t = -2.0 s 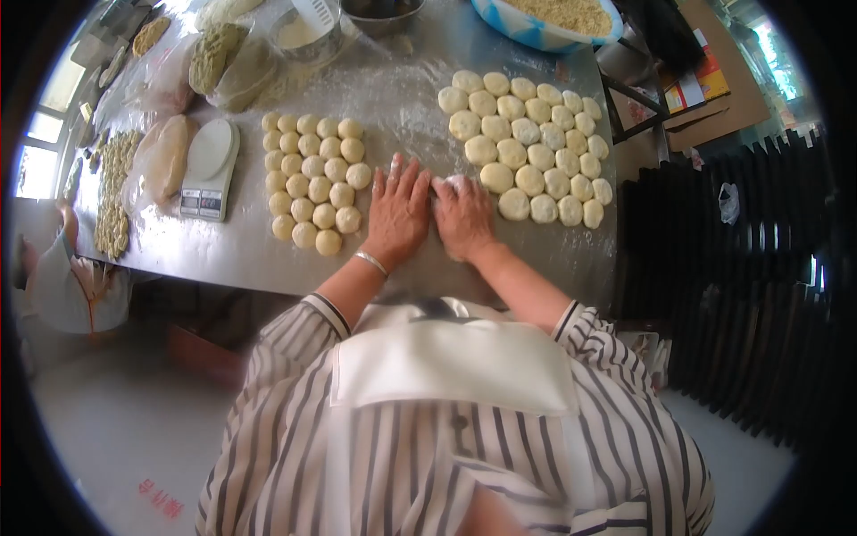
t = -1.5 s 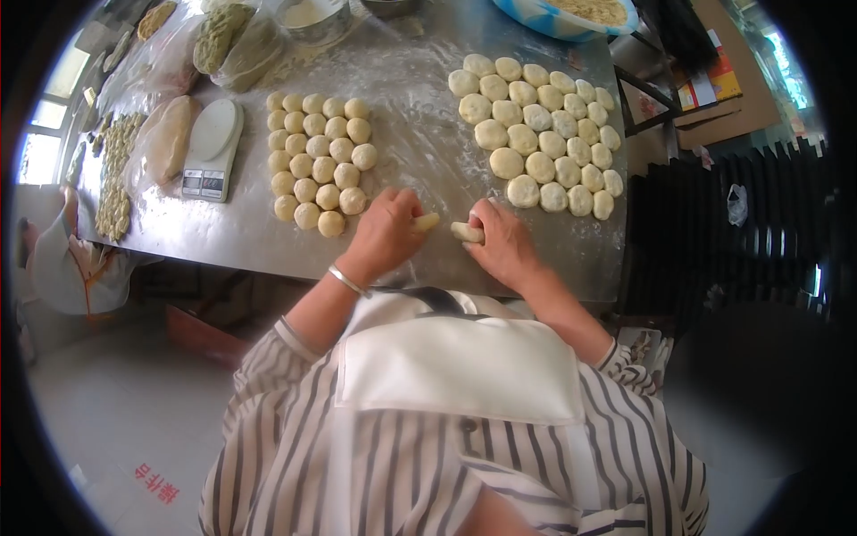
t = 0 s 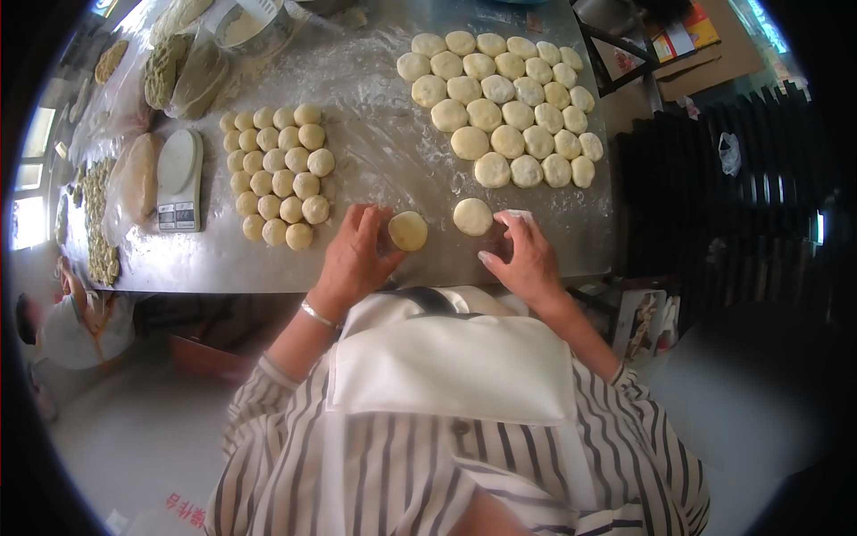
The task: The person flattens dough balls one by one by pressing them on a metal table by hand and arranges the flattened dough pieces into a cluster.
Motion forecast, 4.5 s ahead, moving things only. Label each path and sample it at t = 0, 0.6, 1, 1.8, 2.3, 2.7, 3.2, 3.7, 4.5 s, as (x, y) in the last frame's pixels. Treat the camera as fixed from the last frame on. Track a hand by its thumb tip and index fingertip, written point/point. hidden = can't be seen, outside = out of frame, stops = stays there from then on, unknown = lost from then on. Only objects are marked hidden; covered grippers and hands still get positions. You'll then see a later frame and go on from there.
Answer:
pale round dough piece: (407, 230) (455, 229) (546, 203) (546, 196) stops
pale round dough piece: (473, 216) (516, 229) (575, 201) stops
pale round dough piece: (299, 236) (299, 236) (299, 236) (299, 236) (299, 236) (299, 236) (299, 236) (299, 236) (292, 256)
pale round dough piece: (320, 162) (320, 162) (320, 162) (320, 162) (320, 162) (320, 162) (320, 162) (320, 162) (404, 200)
left hand: (398, 256)/(388, 214) (460, 247)/(457, 206) (538, 223)/(545, 189) (502, 220)/(500, 208) (361, 257)/(361, 249) (271, 260)/(278, 270) (278, 263)/(280, 266) (286, 264)/(276, 253) (304, 259)/(277, 247)
right hand: (486, 257)/(497, 218) (507, 241)/(519, 208) (572, 219)/(594, 191) (595, 203)/(600, 186) (600, 189)/(605, 171) (469, 57)/(445, 47) (422, 36)/(408, 44) (331, 157)/(310, 145) (392, 206)/(396, 185)

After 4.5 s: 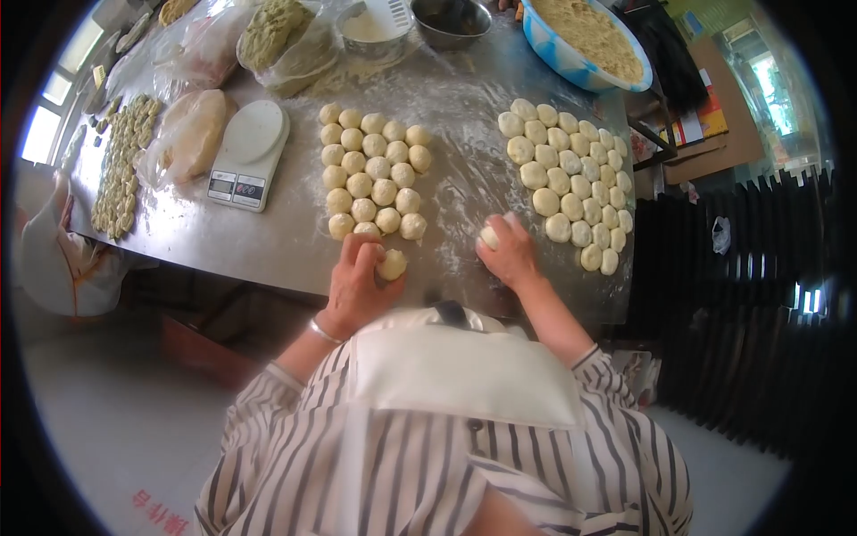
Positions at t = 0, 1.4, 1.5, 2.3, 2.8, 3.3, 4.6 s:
pale round dough piece: (391, 264) hidden hidden hidden hidden (473, 277) (509, 259)
pale round dough piece: (490, 237) hidden hidden (508, 247) (501, 255) (504, 252) (570, 258)
left hand: (402, 270)/(382, 251) (474, 222)/(482, 192) (476, 222)/(485, 193) (468, 279)/(476, 264) (484, 230)/(491, 207) (485, 227)/(486, 205) (505, 277)/(515, 240)
right hand: (478, 240)/(487, 223) (492, 217)/(492, 196) (492, 217)/(492, 195) (509, 277)/(513, 253) (495, 210)/(494, 192) (503, 219)/(501, 203) (557, 270)/(580, 253)

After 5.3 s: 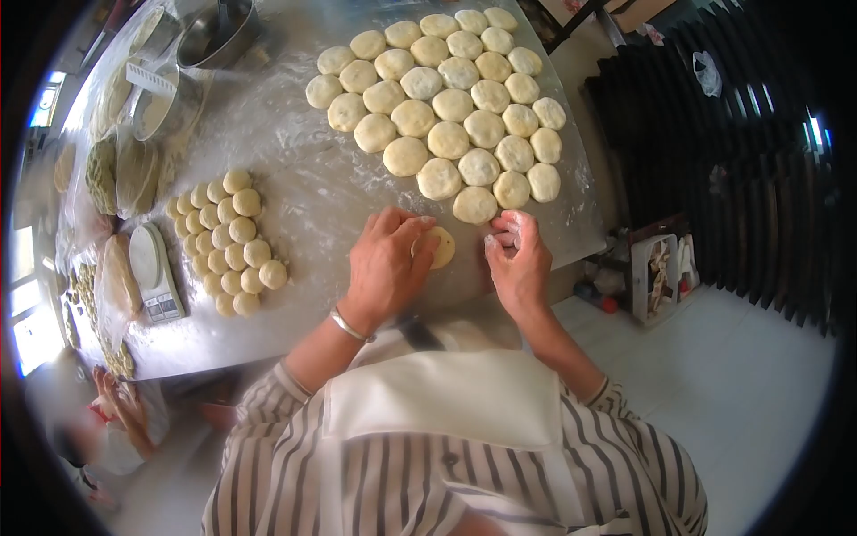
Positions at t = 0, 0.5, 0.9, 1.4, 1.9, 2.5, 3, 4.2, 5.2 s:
pale round dough piece: (435, 248) (433, 247) (458, 265) (578, 171) (571, 173) stops
left hand: (429, 243)/(428, 218) (407, 257)/(407, 241) (416, 267)/(416, 255) (366, 292)/(367, 283) (315, 310)/(315, 328) (281, 277)/(245, 212) (341, 397)/(336, 391) (304, 435)/(285, 427) (238, 355)/(235, 342)
right hand: (488, 240)/(503, 214) (458, 256)/(464, 231) (461, 275)/(470, 252) (587, 174)/(587, 157) (601, 164)/(594, 179) (347, 214)/(295, 202) (370, 357)/(385, 355) (315, 397)/(308, 398) (312, 304)/(298, 282)

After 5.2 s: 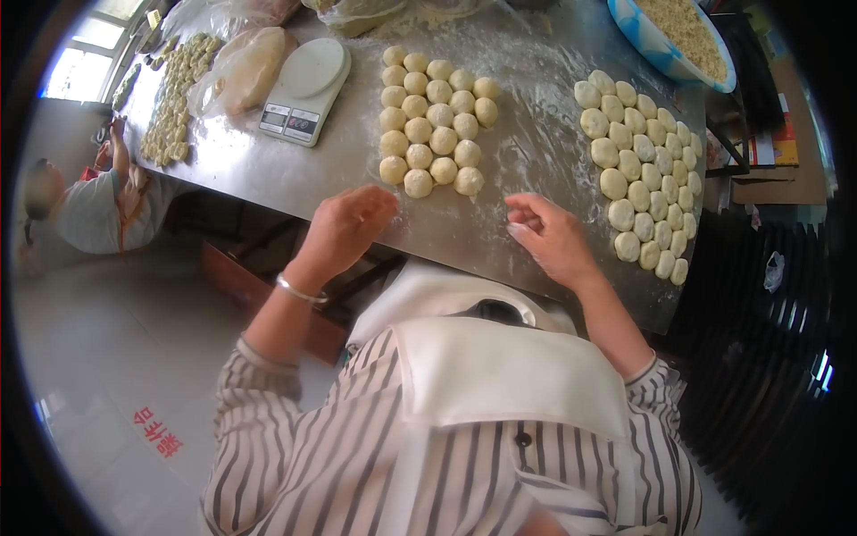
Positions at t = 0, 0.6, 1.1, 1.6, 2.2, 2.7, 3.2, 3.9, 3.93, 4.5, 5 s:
pale round dough piece: (418, 182) (413, 198) (497, 223) (495, 222) (494, 221) (493, 221) (512, 241) (516, 245) (516, 245) (569, 86) (577, 65)
pale round dough piece: (469, 181) (500, 182) (548, 214) (559, 225) (557, 228) (556, 230) (556, 244) (550, 243) (550, 243) (578, 229) (597, 191)
left hand: (391, 219)/(396, 206) (420, 206)/(409, 188) (508, 234)/(501, 214) (497, 218)/(496, 191) (526, 200)/(537, 163) (496, 211)/(489, 183) (505, 242)/(506, 228) (533, 209)/(539, 183) (528, 215)/(531, 189) (561, 95)/(557, 79) (561, 69)/(560, 51)
right hand: (513, 229)/(509, 204) (486, 184)/(507, 160) (536, 211)/(550, 196) (546, 222)/(563, 195) (539, 190)/(543, 160) (573, 213)/(572, 197) (561, 240)/(572, 217) (549, 207)/(554, 186) (550, 215)/(556, 195) (579, 236)/(577, 217) (596, 197)/(594, 177)

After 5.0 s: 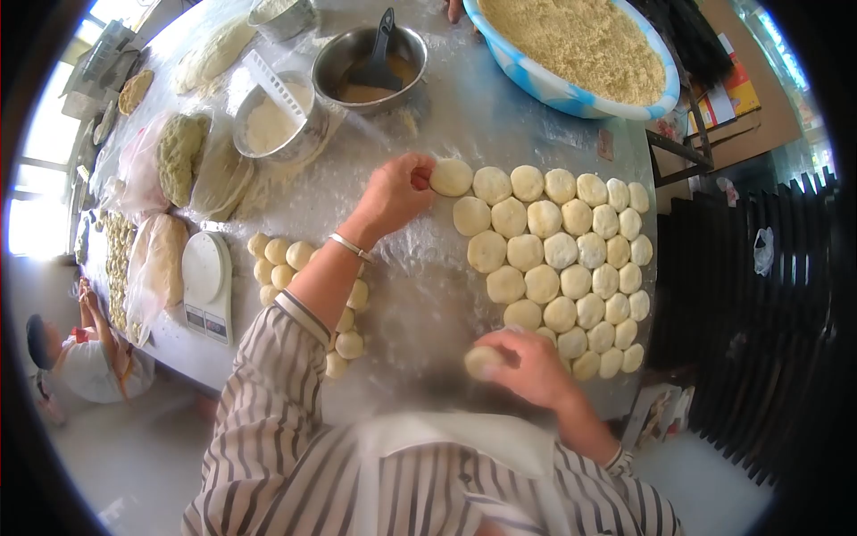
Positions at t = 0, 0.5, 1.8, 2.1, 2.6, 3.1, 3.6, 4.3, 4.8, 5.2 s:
pale round dough piece: (485, 360) (460, 274) (417, 181) stops
pale round dough piece: (348, 344) (348, 344) (348, 344) (348, 344) (351, 347) (388, 377) (398, 376) (405, 381) stops
pale round dough piece: (356, 293) (356, 293) (356, 293) (356, 293) (397, 322) (444, 371) (447, 397) (460, 392) (454, 419) (454, 419)
left hand: (431, 195)/(428, 161) (430, 165)/(430, 159) (406, 196)/(421, 159) (320, 242)/(325, 224) (343, 360)/(340, 346) (392, 392)/(386, 372) (410, 380)/(400, 367) (418, 390)/(401, 365) (418, 366)/(411, 337) (422, 351)/(424, 317)
right hand: (484, 369)/(482, 343) (461, 286)/(458, 260) (441, 360)/(431, 343) (387, 327)/(370, 311) (387, 325)/(395, 301) (434, 365)/(440, 359) (437, 386)/(443, 383) (445, 383)/(458, 376) (446, 361)/(450, 344) (440, 352)/(441, 325)

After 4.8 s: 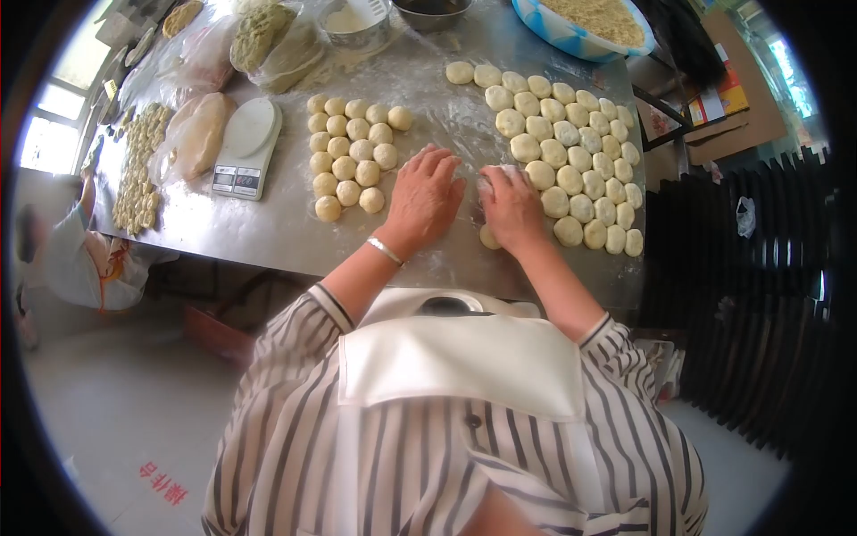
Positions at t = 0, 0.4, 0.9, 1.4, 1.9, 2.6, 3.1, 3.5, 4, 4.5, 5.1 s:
pale round dough piece: (436, 225) (435, 227) (435, 230) (438, 231) (437, 231) (437, 227) (445, 188) (447, 191) (460, 110) (470, 88) (470, 88)
pale round dough piece: (491, 236) (491, 236) (491, 236) (485, 242) (486, 241) (488, 240) (486, 208) (483, 208) (477, 178) (473, 127) (479, 109)
left hand: (458, 185)/(455, 156) (456, 193)/(461, 159) (449, 179)/(441, 148) (433, 231)/(426, 214) (437, 194)/(444, 180) (430, 217)/(429, 194) (437, 223)/(434, 181) (454, 214)/(437, 174) (466, 124)/(450, 97) (449, 89)/(437, 79) (453, 102)/(449, 97)
right hand: (482, 187)/(485, 172) (472, 195)/(474, 169) (479, 196)/(481, 169) (484, 257)/(497, 233) (484, 206)/(487, 182) (494, 239)/(494, 222) (499, 244)/(513, 211) (473, 228)/(487, 186) (477, 201)/(482, 161) (480, 148)/(482, 120) (477, 165)/(473, 146)

